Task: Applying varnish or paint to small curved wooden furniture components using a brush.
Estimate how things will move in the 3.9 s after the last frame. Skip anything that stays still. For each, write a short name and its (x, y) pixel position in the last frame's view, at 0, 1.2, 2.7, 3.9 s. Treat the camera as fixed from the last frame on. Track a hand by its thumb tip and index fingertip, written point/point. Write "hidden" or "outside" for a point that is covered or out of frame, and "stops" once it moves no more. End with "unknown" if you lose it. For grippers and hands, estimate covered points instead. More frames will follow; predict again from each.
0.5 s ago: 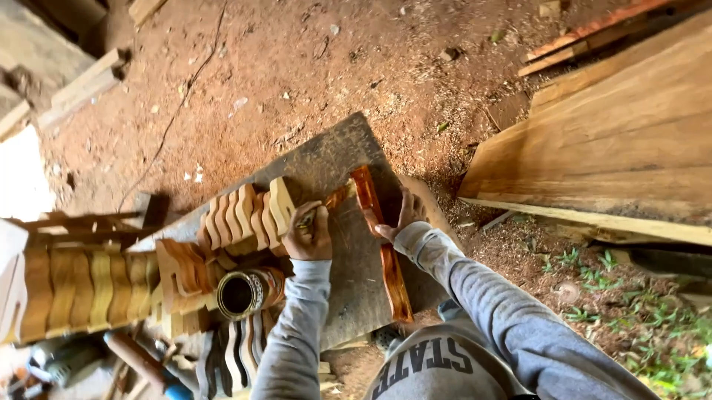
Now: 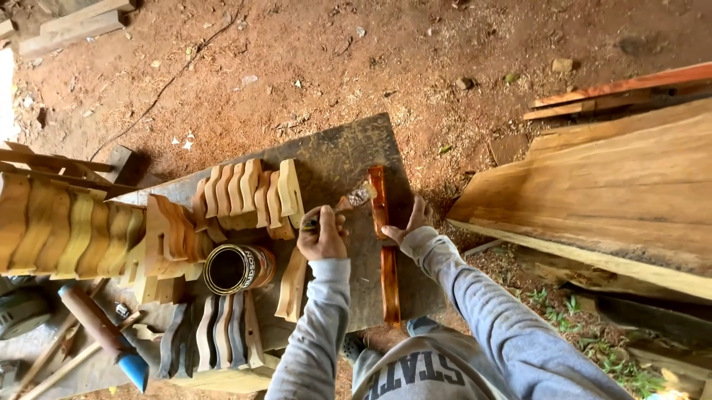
small wooden-handled paintbrush: (343, 204) (368, 221) (368, 188) (378, 215)
left hand: (325, 208)/(328, 211) (374, 219)/(374, 215) (364, 184)/(362, 180) (386, 225)/(385, 220)
right hand: (386, 227)/(414, 194) (380, 230)/(410, 194) (382, 235)/(410, 198) (439, 272)/(451, 249)

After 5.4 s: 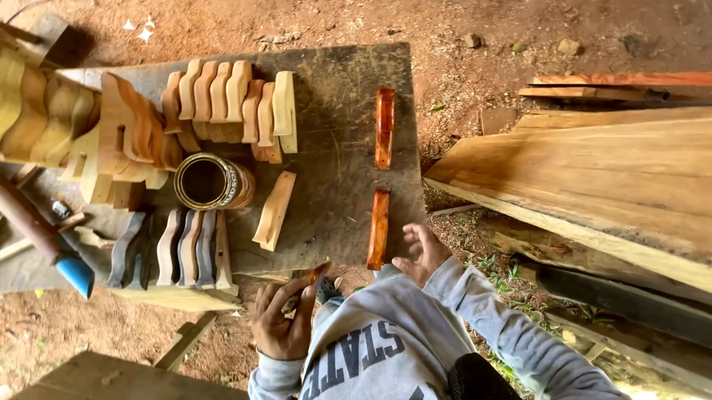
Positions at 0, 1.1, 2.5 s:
small wooden-handled paintbrush: (306, 282) (307, 315) (391, 196)
left hand: (312, 291)/(309, 285) (312, 299)/(310, 298) (397, 215)/(390, 200)
right hand: (394, 260)/(404, 230) (407, 183)/(423, 146) (396, 205)/(407, 181)

